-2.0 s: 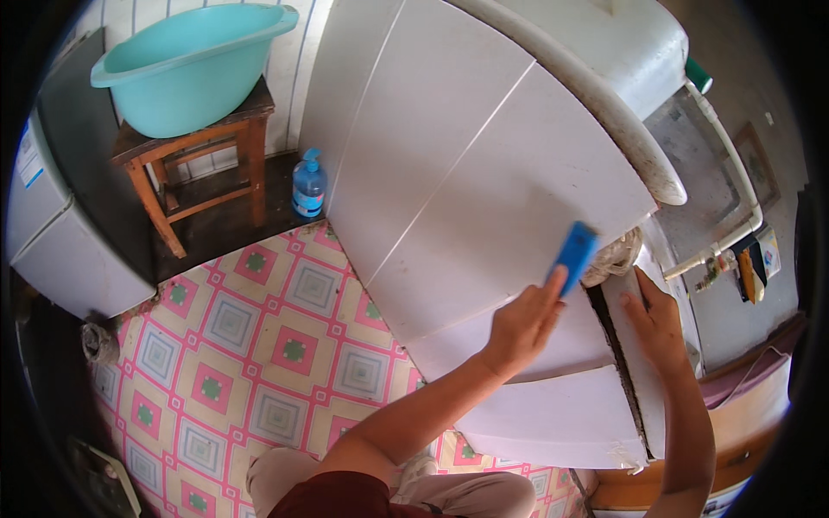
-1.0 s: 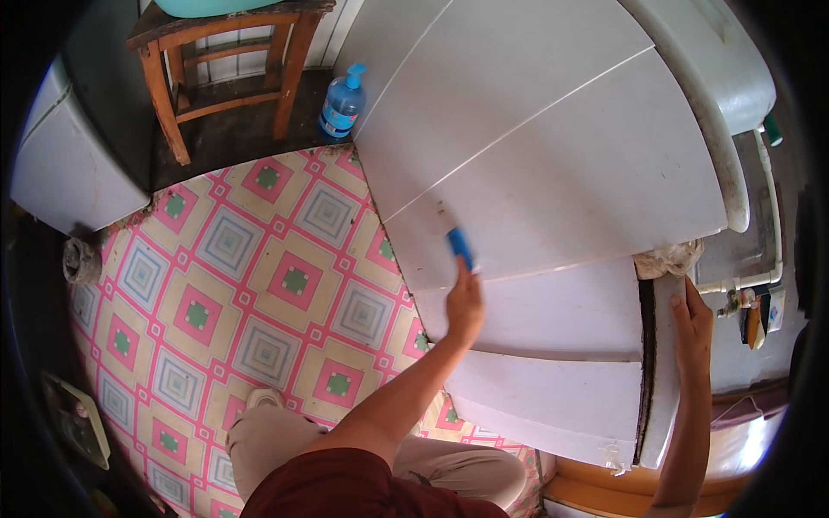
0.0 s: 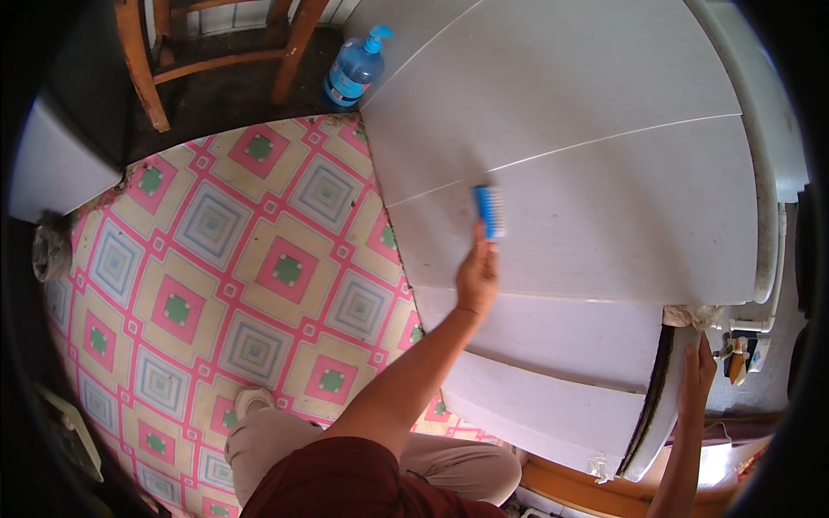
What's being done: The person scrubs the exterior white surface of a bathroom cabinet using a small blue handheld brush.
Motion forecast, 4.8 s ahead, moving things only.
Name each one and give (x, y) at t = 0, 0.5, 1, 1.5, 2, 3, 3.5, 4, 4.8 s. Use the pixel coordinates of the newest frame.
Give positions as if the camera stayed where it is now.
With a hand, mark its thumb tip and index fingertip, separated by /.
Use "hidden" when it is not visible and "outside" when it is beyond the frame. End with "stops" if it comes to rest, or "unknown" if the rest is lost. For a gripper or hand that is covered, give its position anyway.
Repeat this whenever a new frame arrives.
small blue scrub brush: (488, 218) (454, 227) (459, 220) (553, 222) (436, 236) (462, 262) (582, 398) (532, 385) (413, 309)
left hand: (492, 246)/(477, 220) (462, 247)/(445, 230) (469, 245)/(452, 227) (537, 254)/(525, 223) (458, 256)/(444, 246) (468, 285)/(461, 267) (545, 414)/(559, 377) (355, 443)/(347, 435) (359, 449)/(347, 444)
right hand: (692, 345)/(694, 325) (694, 346)/(697, 324) (694, 345)/(696, 325) (696, 344)/(701, 327) (695, 349)/(697, 333) (688, 320)/(694, 299) (587, 441)/(588, 390) (530, 402)/(526, 374) (427, 325)/(415, 306)

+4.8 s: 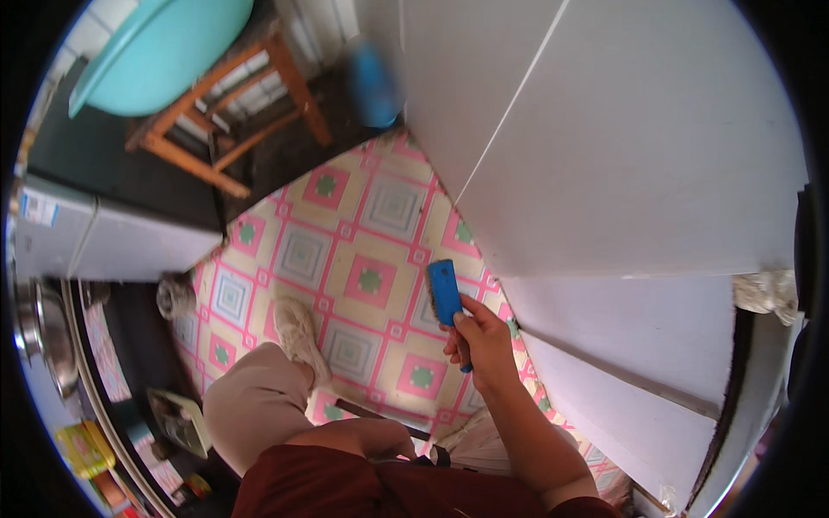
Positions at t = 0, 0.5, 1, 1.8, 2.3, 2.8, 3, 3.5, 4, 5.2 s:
small blue scrub brush: (448, 302) (513, 261) (575, 88) outside outside (481, 18) outside hidden hidden hidden
left hand: (452, 443)/(442, 437) (464, 416)/(459, 398) (447, 365)/(443, 357) (363, 345)/(373, 332) (361, 328)/(370, 316) (372, 320)/(377, 309) (367, 317)/(378, 304) (383, 308)/(394, 298) (384, 316)/(399, 306) (382, 317)/(396, 308)
right hand: (458, 317)/(457, 299) (521, 295)/(556, 251) (598, 131)/(600, 73) (553, 16)/outside outside (503, 34)/(497, 0) (661, 24)/outside unknown

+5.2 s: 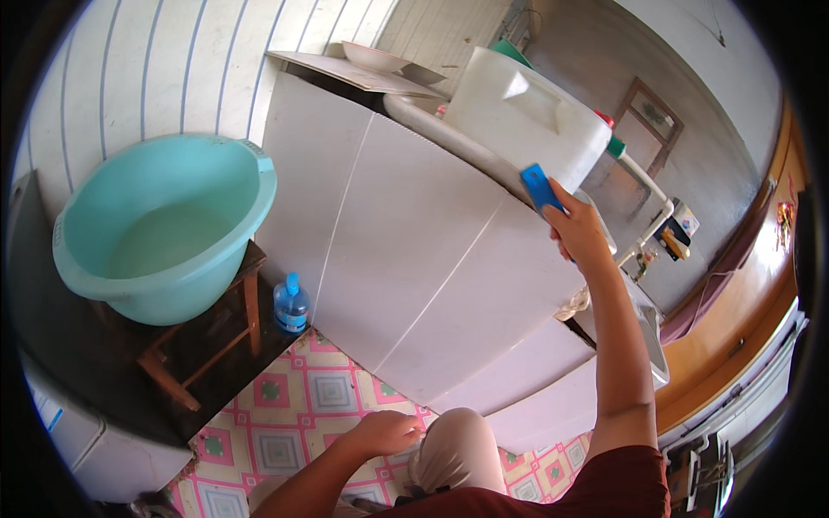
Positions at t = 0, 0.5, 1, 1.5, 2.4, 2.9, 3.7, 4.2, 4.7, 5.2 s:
small blue scrub brush: (544, 198) (412, 176) (413, 149) (367, 251) (401, 154) (401, 236) (476, 185) (454, 263) (445, 320) (484, 312)
left hand: (421, 434)/(417, 431) (415, 431)/(411, 427) (415, 433)/(408, 432) (412, 440)/(401, 440) (407, 440)/(399, 440) (404, 440)/(395, 440) (402, 438)/(390, 436) stops
right hand: (550, 210)/(549, 184) (424, 198)/(421, 168) (422, 173)/(420, 144) (385, 257)/(376, 241) (402, 178)/(403, 152) (416, 252)/(412, 225) (478, 209)/(480, 180) (472, 278)/(471, 252) (453, 329)/(450, 305) (497, 331)/(497, 307)

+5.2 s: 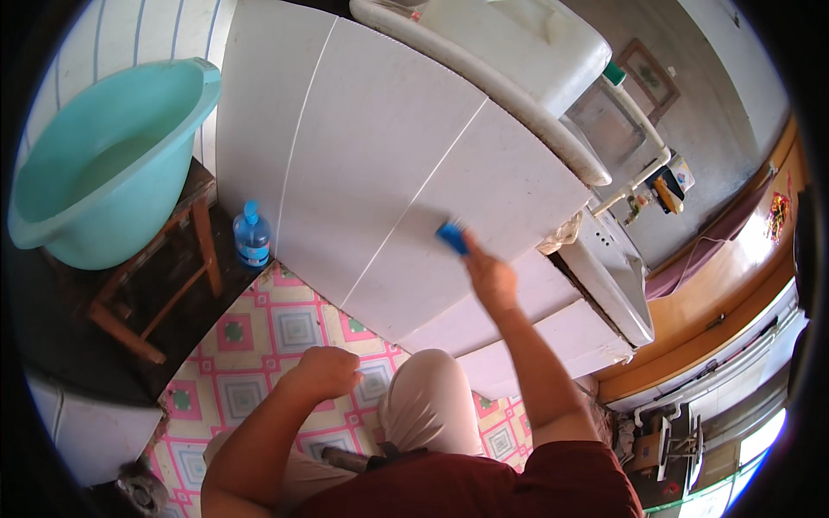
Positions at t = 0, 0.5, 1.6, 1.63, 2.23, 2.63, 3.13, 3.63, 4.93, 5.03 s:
small blue scrub brush: (456, 240) (559, 194) (426, 264) (435, 243) (391, 272) (341, 237) (325, 268) (349, 270) (321, 171) (302, 206)
left hand: (360, 377)/(348, 376) (351, 379)/(339, 378) (348, 377)/(335, 375) (348, 376)/(336, 374) (348, 374)/(335, 373) (352, 288)/(351, 275) (320, 284)/(335, 290) (348, 282)/(352, 275) (330, 185)/(310, 176) (308, 213)/(293, 211)
right hand: (470, 262)/(471, 235) (547, 219)/(560, 191) (444, 276)/(441, 251) (451, 259)/(448, 232) (403, 284)/(397, 265) (365, 258)/(361, 223) (367, 275)/(345, 245) (536, 115)/(545, 110) (561, 118)/(567, 109) (560, 114)/(566, 106)

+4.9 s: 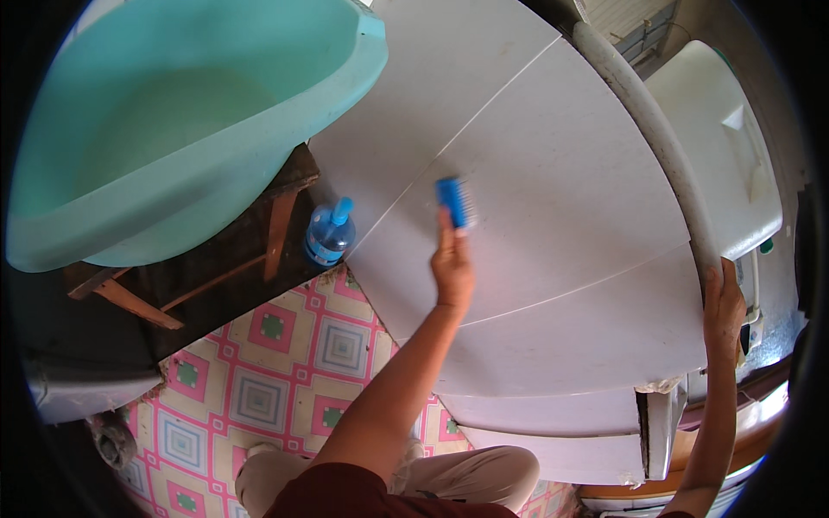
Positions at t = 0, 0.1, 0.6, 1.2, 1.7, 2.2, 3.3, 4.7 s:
small blue scrub brush: (455, 207) (409, 230) (507, 158) (629, 231) (434, 260) (444, 272) (452, 272) (531, 350)
left hand: (460, 229)/(438, 206) (415, 242)/(396, 230) (507, 187)/(488, 155) (609, 266)/(602, 218) (441, 273)/(426, 259) (450, 290)/(433, 270) (461, 285)/(442, 268) (528, 374)/(515, 338)

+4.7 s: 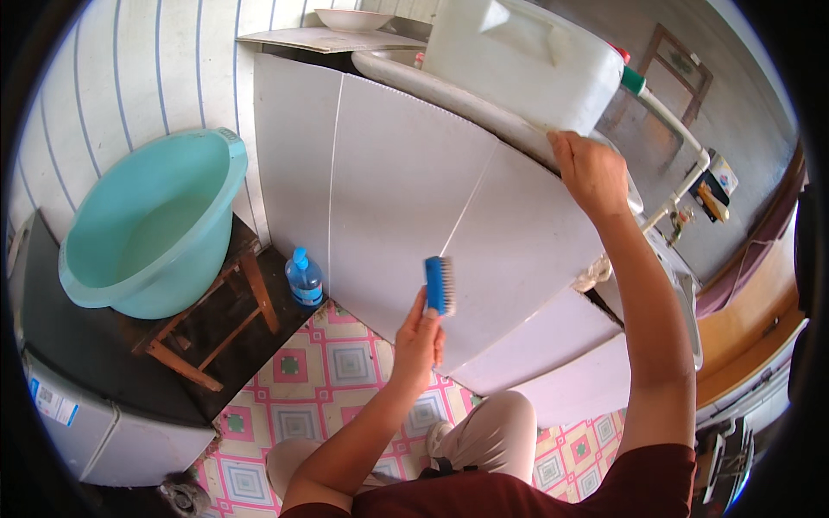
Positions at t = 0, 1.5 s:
small blue scrub brush: (438, 293) (381, 325)
left hand: (436, 310)/(427, 290) (342, 365)/(349, 354)
right hand: (560, 135)/(566, 143) (394, 315)/(361, 319)

